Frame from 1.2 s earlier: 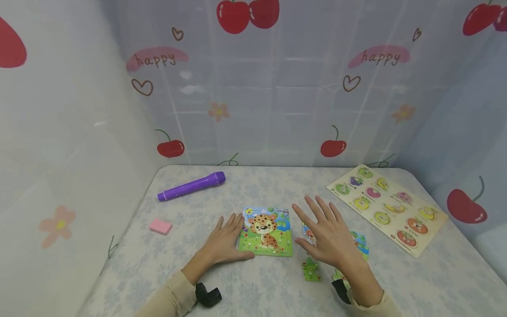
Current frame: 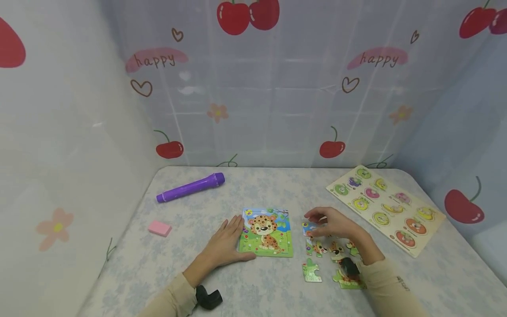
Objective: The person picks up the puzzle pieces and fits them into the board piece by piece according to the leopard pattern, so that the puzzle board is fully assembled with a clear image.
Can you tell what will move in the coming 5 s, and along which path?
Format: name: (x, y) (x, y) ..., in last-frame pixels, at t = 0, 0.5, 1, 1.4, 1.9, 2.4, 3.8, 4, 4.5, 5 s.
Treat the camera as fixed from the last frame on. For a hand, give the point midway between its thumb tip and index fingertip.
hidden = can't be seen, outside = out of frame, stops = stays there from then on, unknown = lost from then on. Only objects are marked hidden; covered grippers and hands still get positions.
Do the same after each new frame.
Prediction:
puzzle piece with sky and leopard ear: (310, 229) (310, 230) (311, 231) (311, 232) (307, 228) (288, 224) (251, 217) stops
right hand: (309, 226) (312, 230) (313, 232) (313, 231) (310, 229) (291, 223) (254, 218) stops

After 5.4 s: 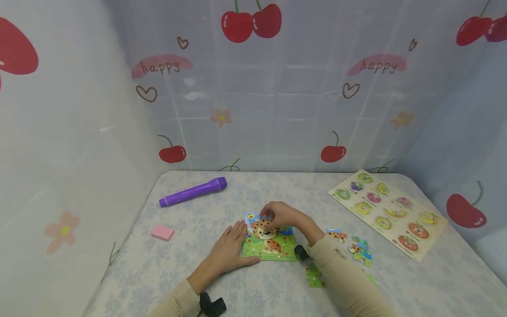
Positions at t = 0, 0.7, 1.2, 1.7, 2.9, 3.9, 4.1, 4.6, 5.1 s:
puzzle piece with leopard forehead: (337, 236) (337, 236) (337, 236) (335, 236) (335, 237) (331, 233) (327, 232) (314, 227) (295, 223)
right hand: (263, 224) (290, 229) (316, 229) (337, 237) (340, 239) (337, 235) (333, 234) (320, 228) (301, 226)

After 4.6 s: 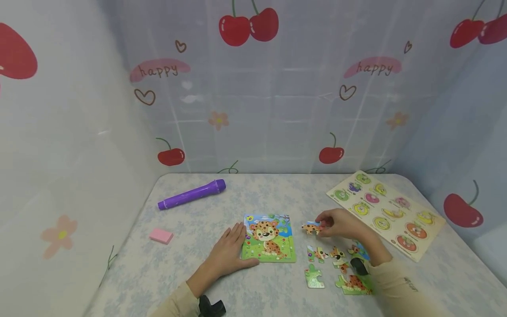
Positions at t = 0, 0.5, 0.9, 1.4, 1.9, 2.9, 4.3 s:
puzzle piece with leopard forehead: (313, 228) (294, 224) (277, 223) (269, 224) stops
right hand: (319, 229) (300, 227) (285, 228) (275, 224) (271, 223) (272, 224) (281, 225)

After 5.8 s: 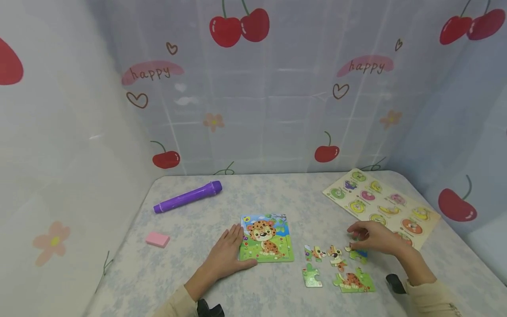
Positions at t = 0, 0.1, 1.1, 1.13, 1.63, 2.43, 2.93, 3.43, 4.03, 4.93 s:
blue and green corner puzzle piece: (356, 241) (356, 241) (357, 243) (357, 243) (357, 243) (352, 237) (345, 234) (335, 232) (309, 226) (279, 223)
right hand: (351, 241) (357, 242) (361, 247) (361, 247) (361, 248) (356, 240) (348, 236) (338, 233) (314, 227) (283, 223)

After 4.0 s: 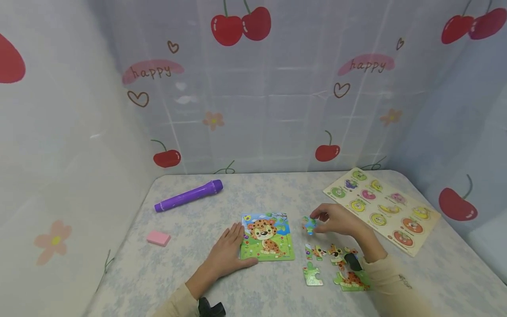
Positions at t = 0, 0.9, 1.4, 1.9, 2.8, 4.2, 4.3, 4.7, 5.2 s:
blue and green corner puzzle piece: (310, 225) (280, 222) stops
right hand: (315, 226) (284, 222) (282, 223) (282, 223) (281, 222) (303, 229) (305, 231) (312, 244) (314, 252)

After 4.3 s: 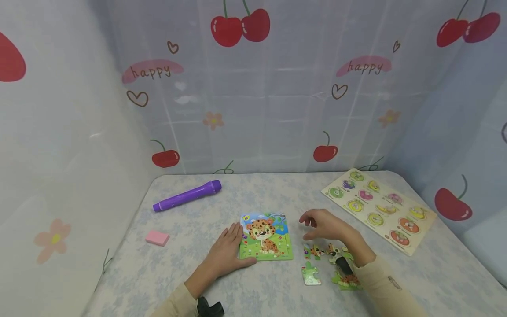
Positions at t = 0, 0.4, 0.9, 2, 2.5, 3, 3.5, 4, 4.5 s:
puzzle piece with leopard cheek: (314, 251) (314, 251) (313, 251) (312, 248) (312, 248) (309, 243) (309, 242) (304, 238) (275, 232)
right hand: (304, 231) (310, 244) (313, 252) (317, 253) (316, 253) (315, 246) (315, 246) (310, 241) (281, 237)

